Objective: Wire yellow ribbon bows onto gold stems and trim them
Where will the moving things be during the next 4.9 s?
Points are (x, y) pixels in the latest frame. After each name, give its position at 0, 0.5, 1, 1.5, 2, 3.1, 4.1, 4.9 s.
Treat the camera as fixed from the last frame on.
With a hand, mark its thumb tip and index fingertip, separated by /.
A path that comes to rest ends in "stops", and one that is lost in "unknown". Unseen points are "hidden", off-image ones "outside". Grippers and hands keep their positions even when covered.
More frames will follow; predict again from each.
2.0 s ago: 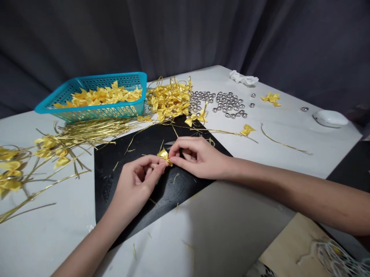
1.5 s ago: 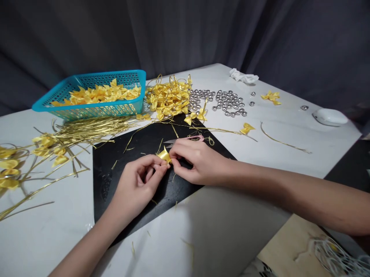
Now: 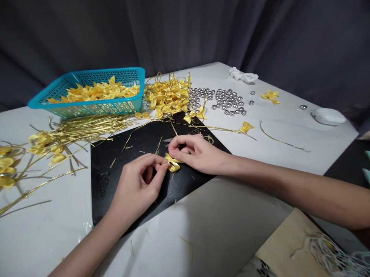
yellow ribbon bow with gold tie: (172, 162) (174, 162) (175, 167) (177, 167) (169, 157) (165, 152) (164, 150) (170, 162)
left hand: (169, 164)/(169, 169) (167, 167)/(170, 172) (166, 170)/(171, 172) (166, 168)/(167, 165) (163, 163)/(165, 162) (159, 161)/(160, 162) (160, 162)/(161, 164) (164, 163)/(164, 165)
right hand: (167, 153)/(171, 157) (166, 160)/(169, 161) (168, 165)/(171, 164) (170, 159)/(175, 162) (169, 148)/(170, 152) (168, 162)/(175, 157) (173, 156)/(175, 160) (168, 154)/(174, 157)

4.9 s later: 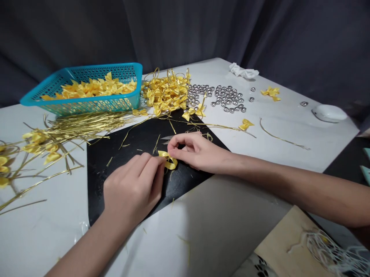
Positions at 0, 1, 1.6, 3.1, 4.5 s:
yellow ribbon bow with gold tie: (168, 160) (164, 157) (161, 151) (153, 148) hidden
left hand: (161, 161)/(161, 163) (158, 161)/(159, 164) (158, 162)/(158, 164) (147, 148)/(148, 148) (23, 117)/(14, 119)
right hand: (166, 152)/(171, 156) (168, 158)/(175, 157) (174, 157)/(175, 162) (169, 182)/(174, 189) (169, 171)/(174, 181)

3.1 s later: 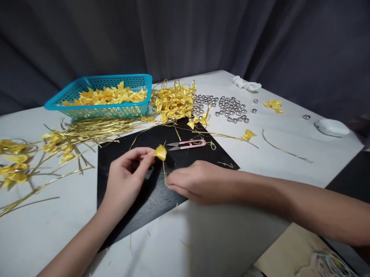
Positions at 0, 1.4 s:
left hand: (154, 153)/(155, 153) (48, 120)/(40, 122)
right hand: (174, 186)/(178, 194) (174, 176)/(178, 186)

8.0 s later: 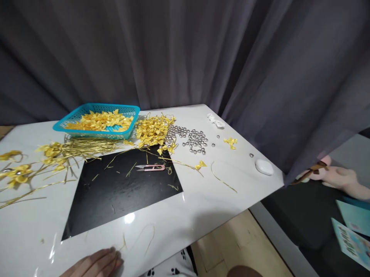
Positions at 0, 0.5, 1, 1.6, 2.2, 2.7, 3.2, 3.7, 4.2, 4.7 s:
thin gold wire strand: hidden hidden hidden hidden (135, 167) (135, 175) (123, 187) (127, 190) (131, 205) (136, 186)

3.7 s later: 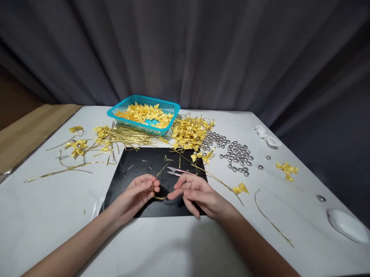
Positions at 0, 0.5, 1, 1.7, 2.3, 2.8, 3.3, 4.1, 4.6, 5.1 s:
thin gold wire strand: (162, 198) (162, 215) (168, 193) (156, 190) (159, 189) (161, 189) (159, 189) (154, 191) stops
left hand: (154, 181)/(152, 182) (166, 191)/(163, 197) (175, 199)/(175, 195) outside outside outside outside outside outside outside
right hand: (183, 192)/(177, 189) (173, 186)/(170, 191) (171, 185)/(171, 188) (172, 181)/(172, 182) unknown

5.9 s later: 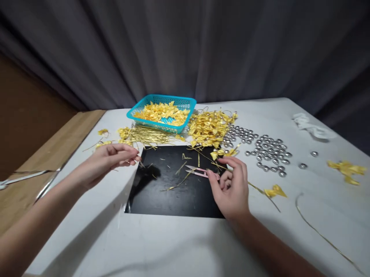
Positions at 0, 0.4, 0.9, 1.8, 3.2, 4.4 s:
thin gold wire strand: (188, 176) (187, 183) (186, 181) (193, 178) (200, 175) (196, 176)
left hand: (137, 152)/(136, 154) (187, 173)/(185, 177) (182, 171)/(180, 175) (192, 187)/(190, 183) (190, 183)/(195, 175) (188, 192)/(191, 181)
right hand: (212, 170)/(218, 162) (189, 190)/(189, 188) (191, 187)/(192, 191) (199, 180)/(199, 184) (203, 174)/(206, 180) (205, 174)/(207, 178)

